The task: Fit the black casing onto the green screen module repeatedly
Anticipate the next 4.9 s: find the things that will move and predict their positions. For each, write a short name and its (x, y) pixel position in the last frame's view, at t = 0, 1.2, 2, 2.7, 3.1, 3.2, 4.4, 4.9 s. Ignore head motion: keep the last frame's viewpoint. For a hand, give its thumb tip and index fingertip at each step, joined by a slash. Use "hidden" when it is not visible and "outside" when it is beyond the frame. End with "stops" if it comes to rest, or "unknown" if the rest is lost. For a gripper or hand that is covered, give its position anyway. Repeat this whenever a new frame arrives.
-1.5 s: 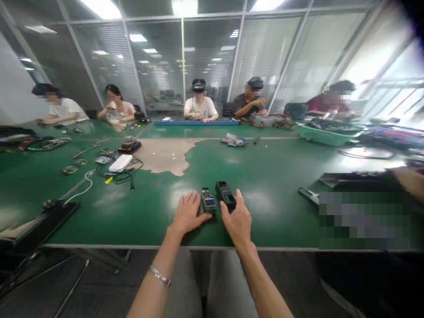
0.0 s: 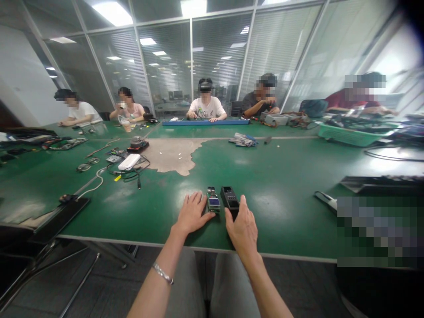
black plastic casing: (231, 200) (212, 197) (215, 199) (216, 193) (236, 201) (235, 202) (236, 203) (228, 195)
left hand: (215, 214)/(209, 197) (209, 220)/(206, 196) (205, 218)/(207, 197) (211, 217)/(208, 198) (216, 217)/(207, 197) (216, 217)/(207, 197) unknown
right hand: (229, 209)/(244, 196) (210, 203)/(225, 189) (207, 205)/(228, 193) (214, 199)/(230, 186) (235, 206)/(251, 196) (234, 207)/(251, 197) (229, 207)/(251, 200) (228, 200)/(239, 193)

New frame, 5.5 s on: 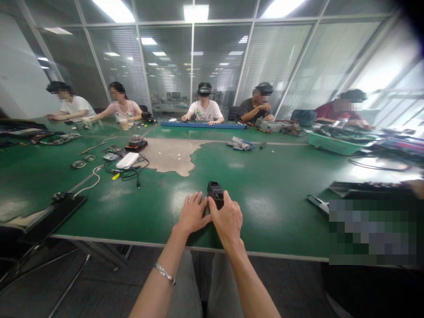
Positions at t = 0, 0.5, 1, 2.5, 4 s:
black plastic casing: (216, 194) (215, 199) (217, 199) (233, 191) (234, 197)
right hand: (212, 198)/(226, 191) (211, 206)/(224, 195) (212, 207)/(229, 195) (231, 197)/(246, 188) (234, 204)/(248, 193)

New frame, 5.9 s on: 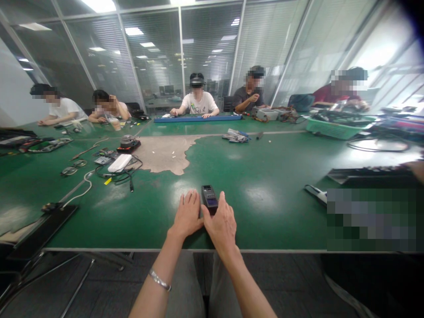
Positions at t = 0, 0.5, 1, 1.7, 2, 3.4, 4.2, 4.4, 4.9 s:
black plastic casing: (210, 198) (211, 192) (234, 197) (229, 198) (229, 198) (207, 196) (208, 198) (208, 198) (228, 192)
left hand: (204, 214)/(200, 195) (208, 215)/(202, 195) (214, 215)/(203, 195) (213, 215)/(203, 195) (212, 214)/(204, 195) (205, 217)/(199, 194) (204, 214)/(200, 195) (205, 214)/(200, 195) (213, 215)/(201, 194)
right hand: (207, 205)/(224, 192) (211, 197)/(224, 184) (231, 203)/(245, 196) (226, 206)/(243, 194) (226, 206)/(241, 194) (206, 202)/(217, 189) (206, 205)/(218, 191) (206, 205)/(218, 192) (226, 197)/(241, 186)

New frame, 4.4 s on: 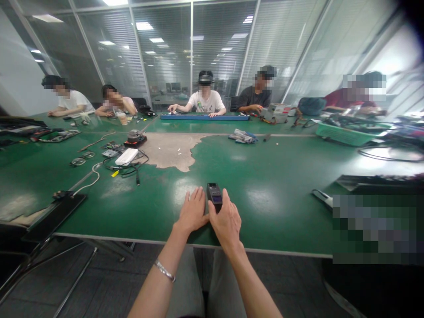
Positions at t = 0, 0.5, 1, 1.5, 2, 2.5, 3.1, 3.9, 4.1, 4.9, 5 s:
black plastic casing: (215, 195) (235, 191) (235, 196) (234, 196) (228, 188) (214, 192) (215, 197) (238, 191) (239, 197) stops
left hand: (210, 212)/(206, 193) (219, 213)/(207, 192) (218, 211)/(208, 193) (218, 212)/(208, 192) (220, 217)/(205, 192) (211, 215)/(203, 191) (209, 214)/(203, 192) (219, 214)/(206, 193) stops
right hand: (213, 203)/(225, 190) (234, 195)/(249, 186) (234, 202)/(247, 193) (233, 204)/(243, 193) (227, 195)/(243, 183) (212, 198)/(225, 185) (211, 206)/(227, 191) (236, 196)/(253, 185) (238, 202)/(254, 192) stops

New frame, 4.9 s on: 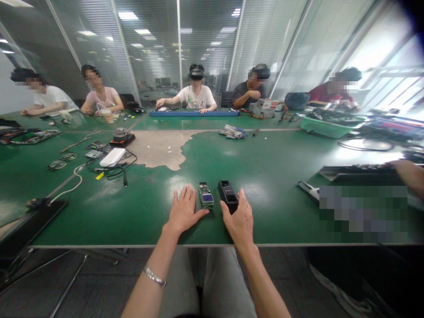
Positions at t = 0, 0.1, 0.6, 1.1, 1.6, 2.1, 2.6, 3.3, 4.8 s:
black plastic casing: (228, 195) (228, 195) (227, 195) (208, 188) (203, 192) (204, 193) (207, 187) (228, 192) (211, 186)
left hand: (209, 210)/(196, 191) (209, 210)/(196, 191) (208, 211)/(197, 191) (205, 210)/(197, 192) (190, 201)/(193, 192) (194, 207)/(193, 190) (204, 212)/(198, 192) stops
right hand: (225, 202)/(243, 190) (226, 202)/(242, 189) (226, 201)/(240, 189) (206, 192)/(222, 178) (202, 199)/(215, 184) (202, 201)/(215, 186) (205, 194)/(221, 179) (226, 199)/(241, 187) (209, 193)/(227, 178)

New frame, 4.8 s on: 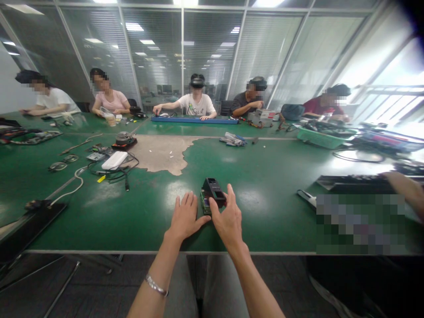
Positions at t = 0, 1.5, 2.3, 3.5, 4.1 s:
black plastic casing: (215, 192) (211, 196) (228, 198) (227, 199) (221, 190)
right hand: (213, 199)/(230, 185) (208, 205)/(223, 189) (226, 205)/(239, 193) (223, 207)/(239, 194) (221, 197)/(237, 185)

